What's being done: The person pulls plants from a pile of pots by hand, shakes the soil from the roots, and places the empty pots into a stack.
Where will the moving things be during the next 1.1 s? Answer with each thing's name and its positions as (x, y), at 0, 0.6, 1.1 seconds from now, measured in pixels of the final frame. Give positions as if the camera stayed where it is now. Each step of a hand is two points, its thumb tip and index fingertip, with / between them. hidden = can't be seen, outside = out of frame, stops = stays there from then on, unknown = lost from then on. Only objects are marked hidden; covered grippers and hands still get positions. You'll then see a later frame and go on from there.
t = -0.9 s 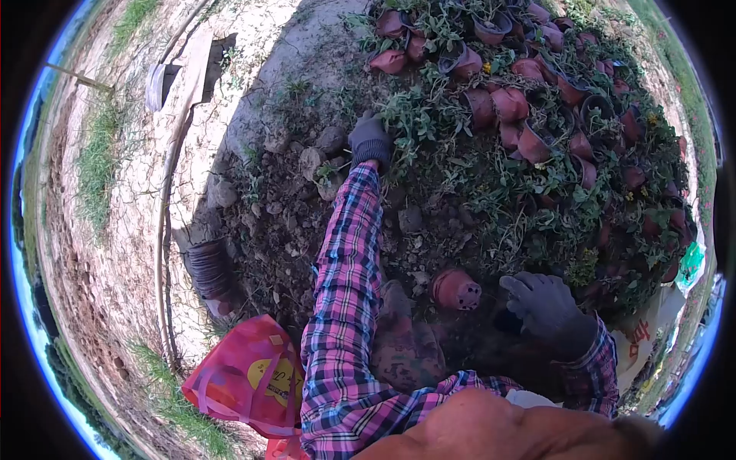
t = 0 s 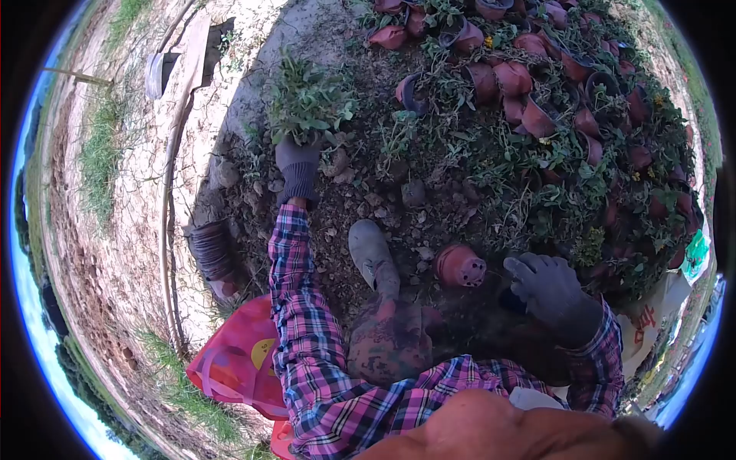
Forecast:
leafy green plant with soil root ball: (308, 103) (282, 89) (242, 74)
left hand: (319, 132)/(299, 130) (306, 113)/(298, 103) (279, 107)/(269, 98)

